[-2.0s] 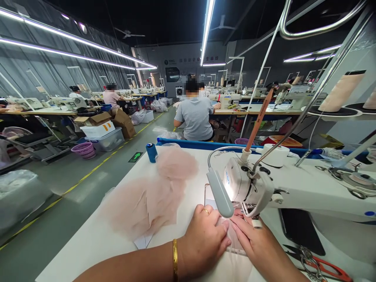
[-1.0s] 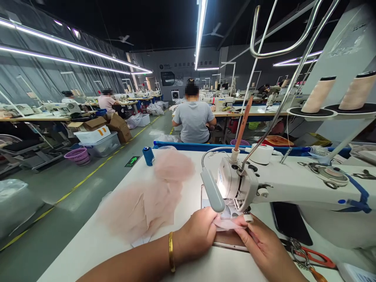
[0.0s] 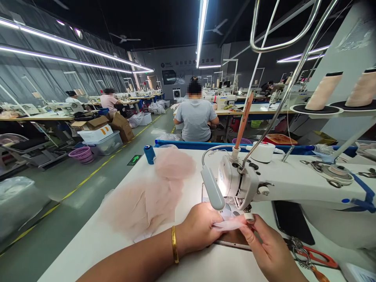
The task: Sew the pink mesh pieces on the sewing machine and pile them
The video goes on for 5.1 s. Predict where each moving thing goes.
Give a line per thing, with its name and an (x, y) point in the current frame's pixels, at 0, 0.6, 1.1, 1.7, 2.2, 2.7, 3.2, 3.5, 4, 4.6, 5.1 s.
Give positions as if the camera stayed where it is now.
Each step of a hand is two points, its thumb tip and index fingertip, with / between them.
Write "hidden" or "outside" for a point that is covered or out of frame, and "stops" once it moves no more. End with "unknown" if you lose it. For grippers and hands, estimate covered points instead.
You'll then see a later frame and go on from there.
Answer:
pink mesh piece: (230, 225) (227, 233) (225, 229) (225, 231) (224, 227) (224, 225) (224, 224) (223, 219) (222, 214) (215, 221) (224, 235)
left hand: (226, 226)/(218, 235) (216, 239)/(215, 239) (215, 225)/(215, 228) (216, 232)/(219, 237) (215, 227)/(217, 233) (212, 229)/(211, 235) (213, 228)/(210, 235) (215, 222)/(213, 229) unknown
right hand: (243, 224)/(238, 230) (237, 240)/(234, 245) (237, 235)/(224, 227) (237, 237)/(226, 237) (242, 234)/(227, 231) (244, 235)/(227, 229) (243, 233)/(227, 228) (242, 230)/(226, 224) (237, 224)/(225, 216) (229, 240)/(219, 229) (240, 239)/(224, 233)

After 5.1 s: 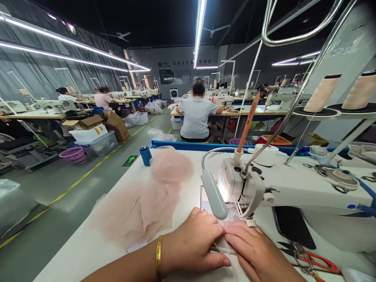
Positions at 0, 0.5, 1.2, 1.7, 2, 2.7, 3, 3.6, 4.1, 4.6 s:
pink mesh piece: (224, 243) (227, 242) (228, 235) (225, 233) (224, 232) (222, 219) (214, 214) (205, 214) (212, 251) (216, 250)
left hand: (229, 271)/(218, 243) (225, 262)/(216, 246) (222, 246)/(213, 253) (217, 240)/(212, 249) (213, 238)/(210, 247) (215, 220)/(215, 224) (215, 222)/(209, 208) (200, 216)/(200, 218) (212, 231)/(209, 225) (217, 231)/(216, 227)
right hand: (241, 247)/(225, 241) (242, 243)/(227, 238) (245, 249)/(229, 247) (244, 245)/(228, 239) (242, 244)/(227, 237) (236, 228)/(223, 217) (235, 228)/(222, 210) (205, 235)/(196, 229) (223, 242)/(222, 254) (227, 233)/(226, 229)

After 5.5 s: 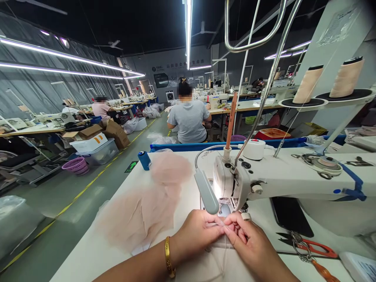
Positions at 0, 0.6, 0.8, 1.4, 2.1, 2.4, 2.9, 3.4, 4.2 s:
pink mesh piece: (220, 243) (224, 246) (225, 247) (225, 248) (225, 248) (226, 251) (226, 240) (222, 235) (221, 225)
left hand: (226, 230)/(226, 233) (224, 232)/(217, 230) (223, 234)/(218, 230) (225, 235)/(225, 226) (224, 231)/(218, 235) (218, 227)/(221, 220) (217, 228)/(216, 233) (217, 223)/(219, 223) (212, 230)/(219, 224)
right hand: (226, 226)/(226, 230) (227, 226)/(229, 236) (226, 226)/(230, 237) (227, 227)/(228, 235) (227, 224)/(230, 236) (227, 222)/(229, 227) (231, 226)/(224, 222) (232, 223)/(225, 217) (231, 227)/(227, 231)

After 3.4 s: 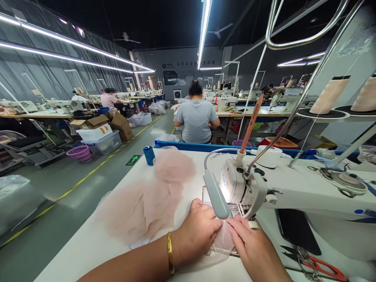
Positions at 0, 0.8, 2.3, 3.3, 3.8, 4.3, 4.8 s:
pink mesh piece: (223, 239) (223, 229) (225, 230) (226, 219) (229, 224) (232, 230) (231, 236)
left hand: (219, 226)/(220, 227) (214, 232)/(221, 227) (217, 234)/(213, 243) (219, 223)/(214, 229) unknown
right hand: (234, 228)/(226, 222) (234, 233)/(229, 236) (240, 239)/(225, 231) (238, 228)/(224, 216) (235, 215)/(240, 212) (260, 220)/(248, 217) (248, 239)/(231, 229)

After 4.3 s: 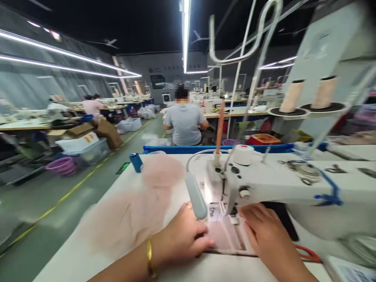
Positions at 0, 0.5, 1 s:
left hand: (210, 242)/(200, 241) (215, 259)/(207, 246) (214, 256)/(205, 247)
right hand: (242, 217)/(232, 216) (232, 238)/(216, 230) (229, 241)/(214, 234)

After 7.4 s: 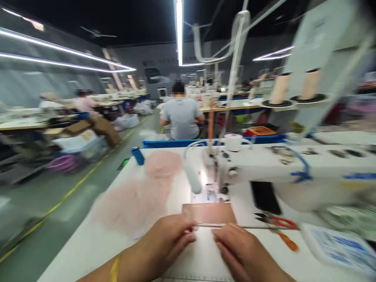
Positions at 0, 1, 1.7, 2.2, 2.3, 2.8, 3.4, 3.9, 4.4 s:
pink mesh piece: (203, 243) (183, 246) (217, 220) (208, 234) (207, 238) stops
left hand: (193, 235)/(195, 237) (184, 223)/(183, 222) unknown
right hand: (241, 238)/(236, 225) (194, 231)/(194, 247) (219, 230)/(235, 231) (208, 214)/(212, 222) stops

